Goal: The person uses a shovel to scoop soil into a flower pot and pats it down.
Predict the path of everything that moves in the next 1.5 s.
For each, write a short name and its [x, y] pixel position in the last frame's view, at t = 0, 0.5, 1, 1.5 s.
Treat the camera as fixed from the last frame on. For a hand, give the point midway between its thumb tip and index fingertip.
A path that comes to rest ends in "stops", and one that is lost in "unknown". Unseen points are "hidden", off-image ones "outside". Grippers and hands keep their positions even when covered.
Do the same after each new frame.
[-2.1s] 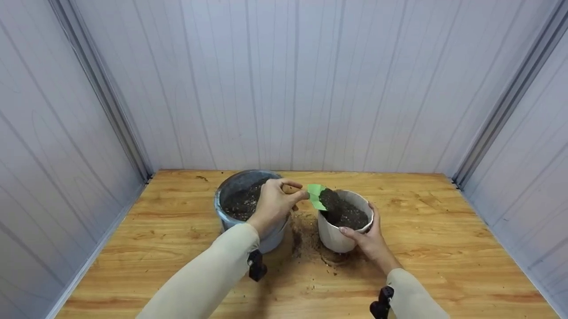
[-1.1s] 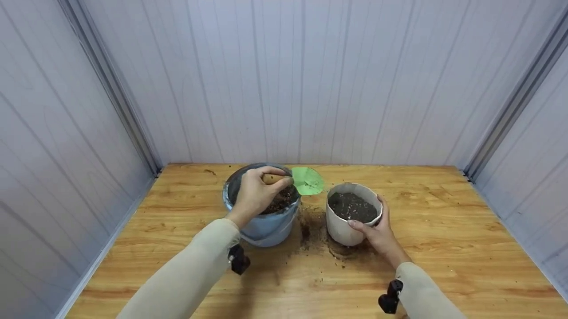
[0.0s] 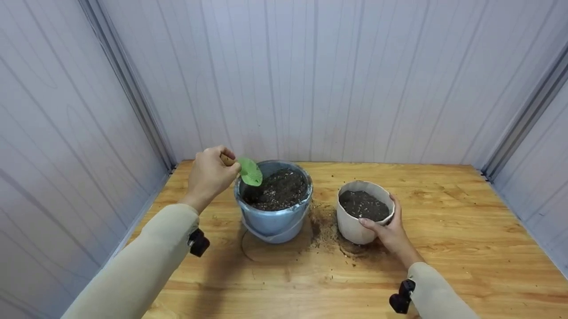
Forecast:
small green shovel with wooden handle: [243, 167] [250, 167] [247, 173] [247, 187]
left hand: [234, 161] [244, 167] [238, 177] [238, 183]

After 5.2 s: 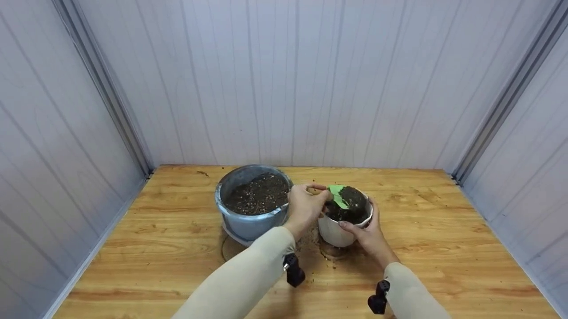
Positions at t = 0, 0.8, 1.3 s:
small green shovel with wooden handle: [333, 194] [324, 190] [306, 184]
left hand: [325, 190] [316, 188] [300, 180]

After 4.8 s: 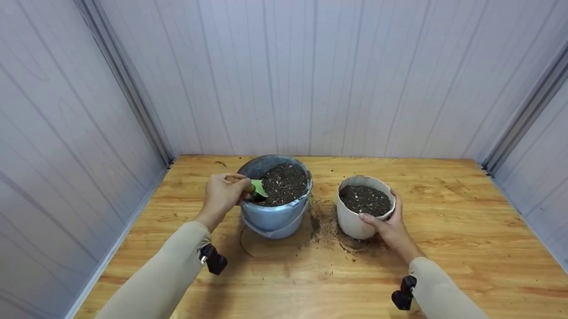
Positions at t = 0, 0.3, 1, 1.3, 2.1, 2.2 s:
small green shovel with wooden handle: [253, 186] [253, 187] [252, 185] [251, 184] [264, 178] [269, 176]

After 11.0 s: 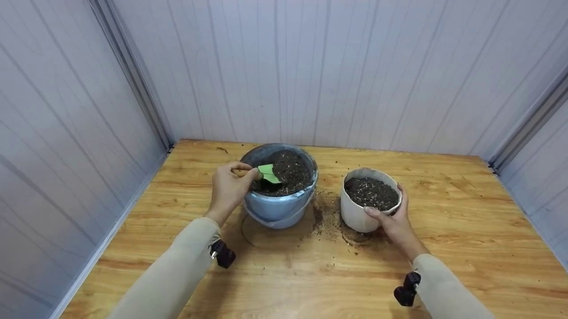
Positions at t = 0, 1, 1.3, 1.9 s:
small green shovel with wooden handle: [262, 172] [264, 172] [265, 171] [280, 164]
left hand: [254, 169] [256, 171] [256, 170] [269, 165]

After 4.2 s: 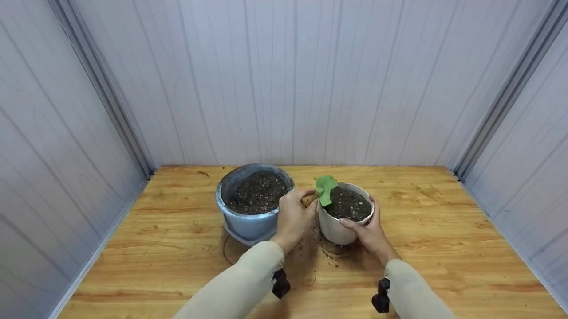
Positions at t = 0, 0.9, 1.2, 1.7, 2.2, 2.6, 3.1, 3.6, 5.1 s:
small green shovel with wooden handle: [320, 191] [284, 179] [257, 175] [227, 180] [222, 179] [227, 182] [229, 180] [229, 181] [233, 193]
left hand: [314, 193] [275, 179] [247, 175] [217, 180] [213, 178] [218, 181] [221, 183] [221, 183] [227, 193]

